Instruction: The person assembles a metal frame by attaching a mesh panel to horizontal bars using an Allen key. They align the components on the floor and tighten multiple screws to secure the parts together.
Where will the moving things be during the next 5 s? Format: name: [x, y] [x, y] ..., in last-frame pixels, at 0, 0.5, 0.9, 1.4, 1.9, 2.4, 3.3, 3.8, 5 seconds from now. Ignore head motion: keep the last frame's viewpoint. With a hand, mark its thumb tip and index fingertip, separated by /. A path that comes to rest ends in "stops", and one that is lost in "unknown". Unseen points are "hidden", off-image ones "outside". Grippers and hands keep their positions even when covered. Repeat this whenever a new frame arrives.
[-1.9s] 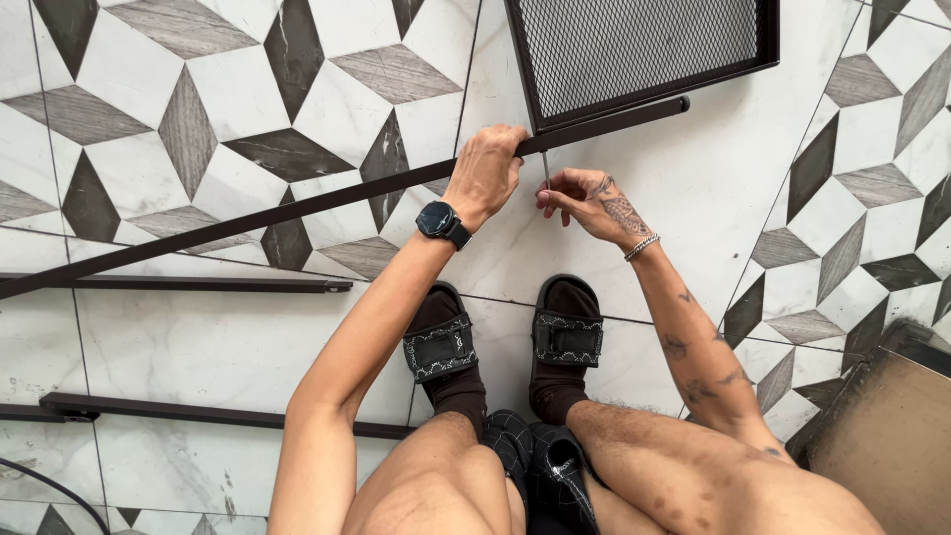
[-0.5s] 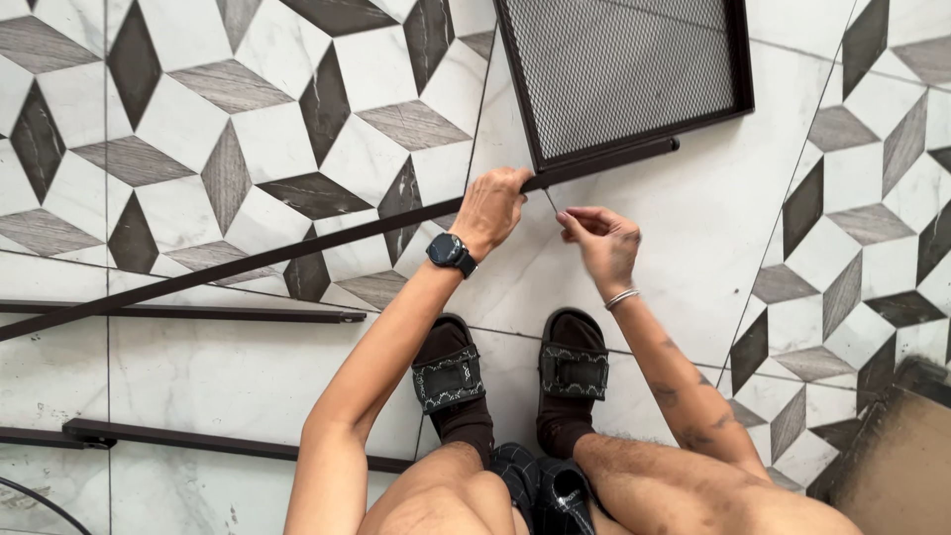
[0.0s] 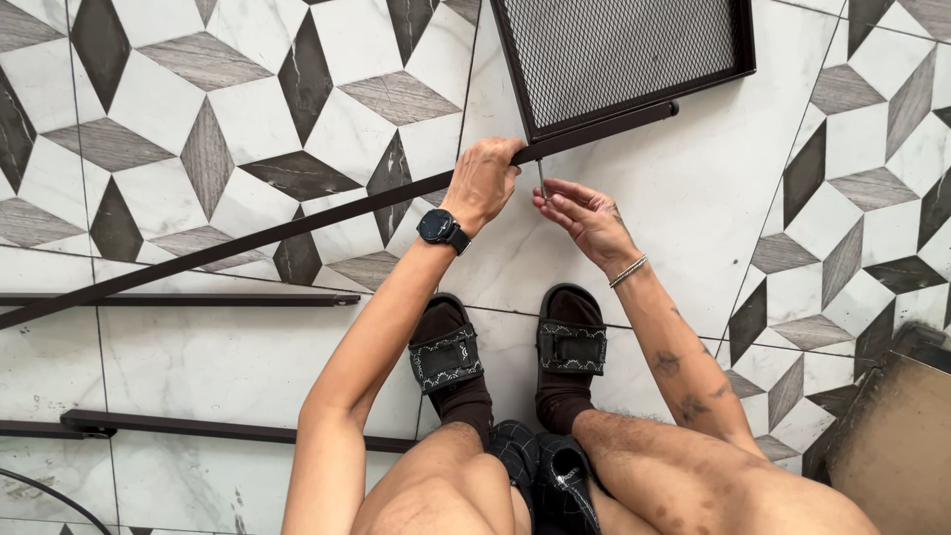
right hand: [558, 198]/[547, 182] [542, 196]/[552, 180] [554, 185]/[542, 176] [550, 178]/[534, 185] [551, 179]/[536, 184] [544, 180]/[534, 182] [551, 181]/[539, 186] [547, 182]/[537, 185] [570, 183]/[536, 173]

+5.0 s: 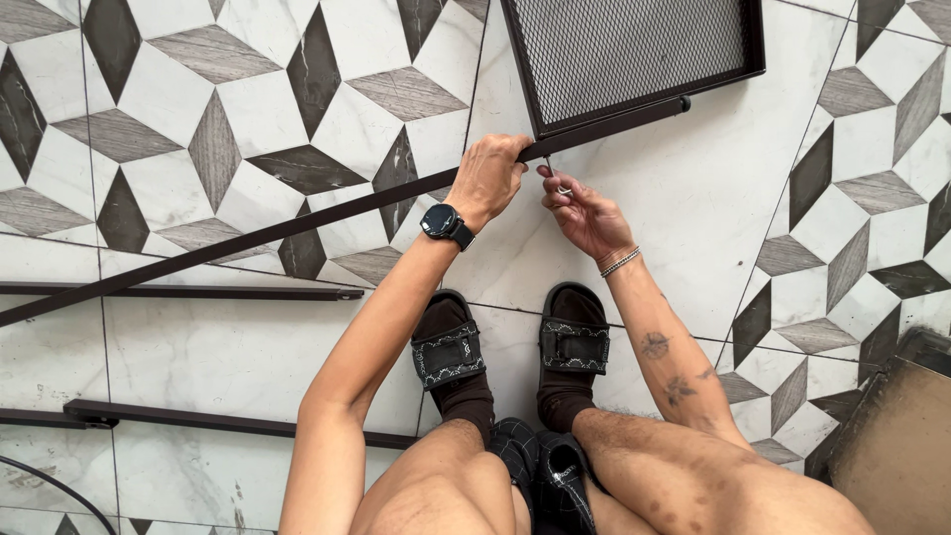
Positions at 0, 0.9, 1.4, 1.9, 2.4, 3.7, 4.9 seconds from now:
right hand: [576, 180]/[542, 170] [557, 191]/[542, 169] [549, 192]/[543, 168] [549, 193]/[556, 182] [542, 192]/[549, 184] [544, 194]/[539, 186] [551, 189]/[534, 173]

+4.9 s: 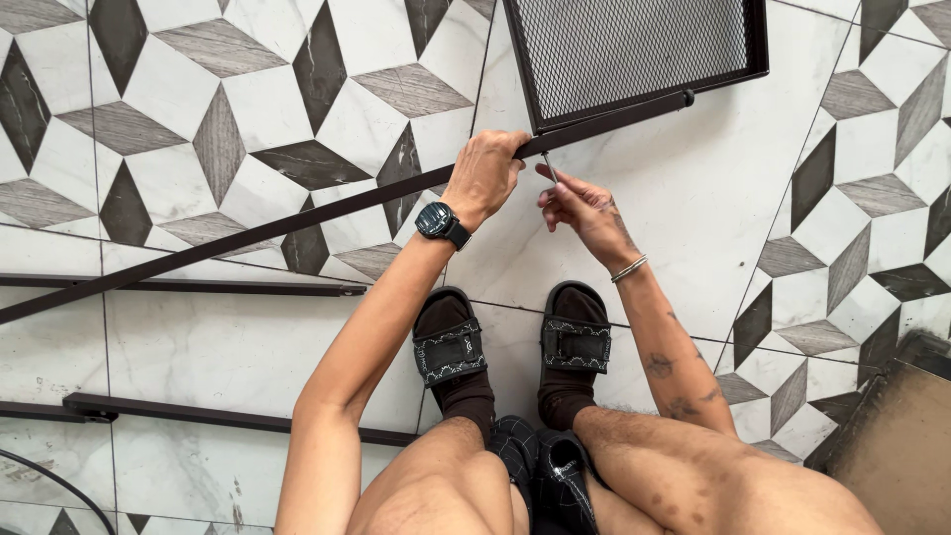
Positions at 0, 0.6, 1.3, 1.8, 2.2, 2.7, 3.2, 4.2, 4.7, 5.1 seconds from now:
left hand: [518, 160]/[524, 144] [521, 161]/[527, 144] [523, 164]/[529, 150] [521, 168]/[527, 151] [518, 167]/[524, 152] [517, 167]/[525, 150] [522, 165]/[525, 149] [506, 166]/[519, 159] [504, 166]/[514, 164] [512, 172]/[528, 113]
right hand: [557, 186]/[540, 170] [551, 189]/[547, 176] [542, 194]/[546, 178] [554, 190]/[543, 177] [559, 187]/[549, 187] [560, 185]/[554, 184] [553, 189]/[553, 177] [553, 186]/[543, 181] [554, 194]/[542, 189] [551, 193]/[545, 192]

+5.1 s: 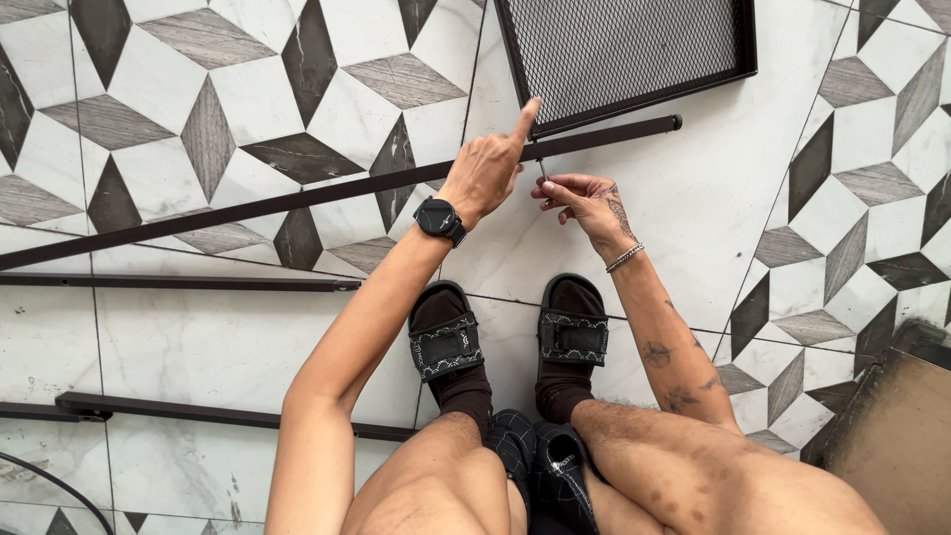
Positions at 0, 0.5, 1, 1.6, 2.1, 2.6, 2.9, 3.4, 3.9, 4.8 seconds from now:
left hand: [508, 164]/[524, 103] [523, 159]/[532, 126] [518, 157]/[533, 123] stops
right hand: [548, 185]/[541, 184] [540, 182]/[536, 182] [543, 203]/[535, 181] [551, 200]/[530, 182] [559, 197]/[535, 184] [548, 198]/[553, 187] [547, 193]/[534, 179] [562, 194]/[539, 181] [548, 191]/[543, 182] [553, 192]/[540, 184]

